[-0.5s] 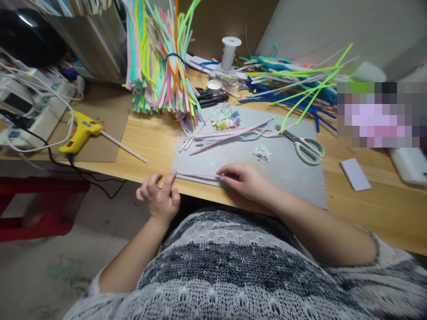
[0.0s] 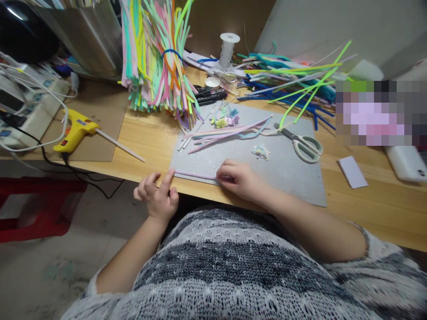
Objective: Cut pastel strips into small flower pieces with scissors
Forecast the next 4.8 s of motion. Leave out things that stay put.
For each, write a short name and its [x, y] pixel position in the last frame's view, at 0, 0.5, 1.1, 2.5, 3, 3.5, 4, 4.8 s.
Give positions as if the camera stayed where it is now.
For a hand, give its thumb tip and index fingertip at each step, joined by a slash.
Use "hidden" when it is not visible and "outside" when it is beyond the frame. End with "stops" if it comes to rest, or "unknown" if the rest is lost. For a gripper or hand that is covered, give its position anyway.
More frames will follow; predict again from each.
pale green-handled scissors: [300, 144] [300, 144] [300, 144] [300, 144] [300, 144] [300, 143] [416, 168] [390, 193]
lilac pipe cleaner: [216, 179] [216, 180] [213, 180] [239, 152] [318, 177] [379, 153] [385, 117] outside
left hand: [176, 187]/[173, 171] [175, 187]/[172, 171] [176, 187]/[172, 171] [186, 187]/[179, 171] [277, 182]/[271, 187] [310, 154]/[302, 161] [320, 130]/[303, 137] [359, 133]/[334, 141]
right hand: [220, 179]/[220, 184] [221, 182]/[218, 188] [222, 184]/[222, 189] [209, 185]/[210, 185] [303, 174]/[289, 169] [301, 151]/[302, 142] [416, 186]/[364, 166] outside/[344, 212]

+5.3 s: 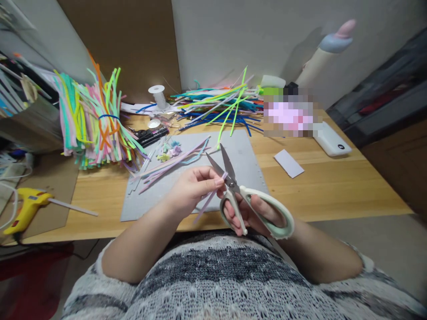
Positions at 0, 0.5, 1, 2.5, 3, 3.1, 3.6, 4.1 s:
pale green-handled scissors: [241, 196] [259, 176] [228, 180] [285, 156] [248, 167] [247, 167] [239, 169] [239, 169]
lilac pipe cleaner: [221, 180] [209, 192] [207, 185] [244, 150] stops
short lilac pipe cleaner piece: hidden hidden [206, 182] [185, 188] stops
long lilac pipe cleaner: [174, 163] [174, 163] [174, 163] [174, 163] [185, 155] [185, 155] [193, 170] [178, 217]
left hand: [226, 180]/[220, 186] [215, 168]/[214, 172] [197, 158]/[197, 161] [179, 174]/[176, 171] [174, 164]/[173, 164] [173, 162]/[173, 164] [169, 182]/[173, 177] [137, 228]/[140, 222]
right hand: [253, 198]/[229, 215] [246, 201]/[239, 186] [209, 201]/[213, 191] [271, 152]/[274, 153] [249, 168]/[253, 167] [248, 168]/[251, 167] [233, 187]/[226, 172] [185, 221]/[179, 223]

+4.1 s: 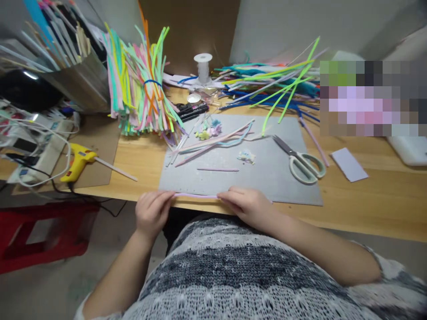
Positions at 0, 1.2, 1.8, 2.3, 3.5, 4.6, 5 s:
lilac pipe cleaner: [315, 142] [315, 142] [306, 129] [288, 152] [184, 190] [193, 189] [193, 189]
long lilac pipe cleaner: [215, 196] [264, 166] [197, 106] [225, 114] [228, 112] stops
left hand: [172, 198]/[176, 193] [188, 195]/[197, 193] [156, 161]/[164, 160] [186, 140]/[186, 136] [166, 202]/[163, 186] stops
right hand: [224, 201]/[216, 202] [225, 181]/[229, 181] [305, 138]/[315, 143] [284, 151]/[288, 153] [197, 190]/[198, 192] [224, 199]/[222, 196] [223, 194]/[223, 198]

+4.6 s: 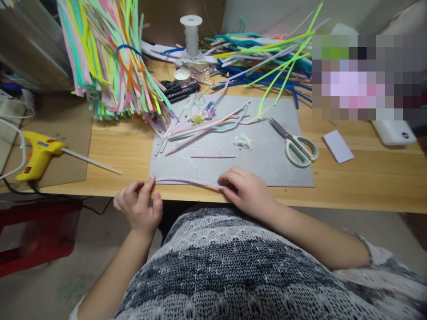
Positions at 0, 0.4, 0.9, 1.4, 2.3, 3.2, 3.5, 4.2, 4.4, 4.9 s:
lilac pipe cleaner: [188, 180] [188, 180] [185, 181] [186, 182] [190, 182] [189, 180] [191, 180] [173, 179] [172, 182] [215, 187]
left hand: [158, 194]/[153, 178] [158, 194]/[153, 178] [158, 194]/[154, 178] [157, 194]/[154, 178] [178, 200]/[167, 180] [177, 198]/[164, 177] [177, 198]/[164, 177] [212, 181]/[211, 182] [213, 181]/[213, 183] [252, 165]/[244, 171]
right hand: [222, 188]/[220, 185] [221, 183]/[221, 187] [216, 185]/[217, 187] [219, 183]/[218, 185] [219, 185]/[218, 188] [221, 181]/[220, 184] [221, 181]/[219, 185] [220, 181]/[218, 183] [222, 183]/[221, 186] [292, 150]/[294, 143]

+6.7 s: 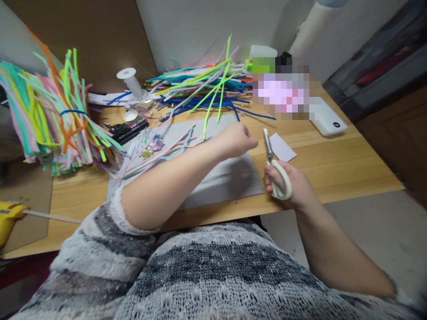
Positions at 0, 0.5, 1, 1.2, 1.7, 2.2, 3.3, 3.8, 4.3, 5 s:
pale green-handled scissors: [274, 169] [254, 163] [244, 157] [242, 156] [237, 160] stops
lilac pipe cleaner: [221, 171] [191, 184] [165, 194] stops
pale peach pipe cleaner: [163, 155] [163, 155] [163, 155] [167, 151] [168, 149] [177, 120] [180, 207] [189, 207] [172, 210] [168, 210]
left hand: [253, 144]/[250, 146] [190, 183]/[191, 186] [149, 159]/[150, 158] [159, 161]/[156, 158] [152, 155]/[149, 155] [139, 151]/[141, 150] [105, 228]/[107, 226] [155, 236]/[156, 203] [110, 239]/[104, 226] [122, 237]/[113, 221]
right hand: [264, 166]/[268, 173] [249, 168]/[252, 165] [246, 161]/[250, 156] [241, 160]/[244, 153] [226, 167]/[226, 164] [218, 171]/[216, 163] [154, 215]/[157, 218] [152, 233]/[160, 230] [142, 221]/[142, 221] [140, 219]/[140, 219]

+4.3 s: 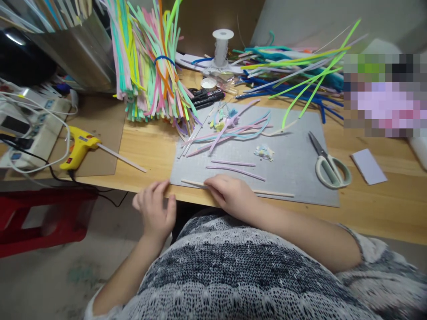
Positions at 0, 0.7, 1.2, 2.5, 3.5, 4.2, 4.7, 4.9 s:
pale peach pipe cleaner: [237, 188] [229, 188] [224, 187] [223, 188] [241, 162] [256, 202] [334, 167] [361, 162]
left hand: [171, 195]/[167, 181] [177, 196]/[175, 179] [178, 197]/[174, 179] [178, 197]/[175, 179] [177, 196]/[174, 179] [245, 206]/[252, 205] [315, 163]/[308, 171] [346, 158]/[331, 164]
right hand: [210, 189]/[205, 189] [207, 186]/[203, 186] [222, 187]/[217, 186] [226, 188]/[222, 195] [215, 192]/[216, 194] [254, 203]/[257, 205] [327, 163]/[332, 160] [324, 165]/[333, 161]

